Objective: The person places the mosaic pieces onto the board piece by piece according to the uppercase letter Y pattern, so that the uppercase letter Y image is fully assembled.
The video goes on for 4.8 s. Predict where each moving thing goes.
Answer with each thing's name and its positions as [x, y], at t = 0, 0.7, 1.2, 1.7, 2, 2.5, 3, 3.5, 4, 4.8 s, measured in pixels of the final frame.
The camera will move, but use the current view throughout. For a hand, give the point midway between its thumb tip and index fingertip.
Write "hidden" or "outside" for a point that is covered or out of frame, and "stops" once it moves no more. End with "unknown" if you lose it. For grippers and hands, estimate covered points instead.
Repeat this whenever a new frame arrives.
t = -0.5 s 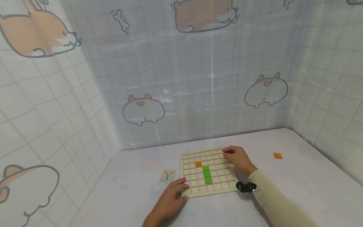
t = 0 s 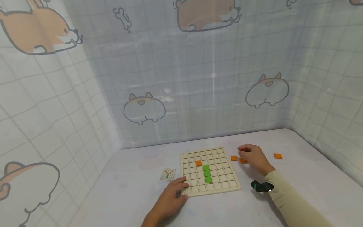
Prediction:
orange square mosaic tile: [278, 156] [278, 156] [278, 156] [278, 156] [278, 156] [279, 155] [278, 154] [267, 150] [250, 149] [225, 150]
right hand: [235, 151] [259, 149] [277, 149] [278, 154] [276, 157] [277, 157] [276, 154] [263, 149] [246, 149] [221, 150]

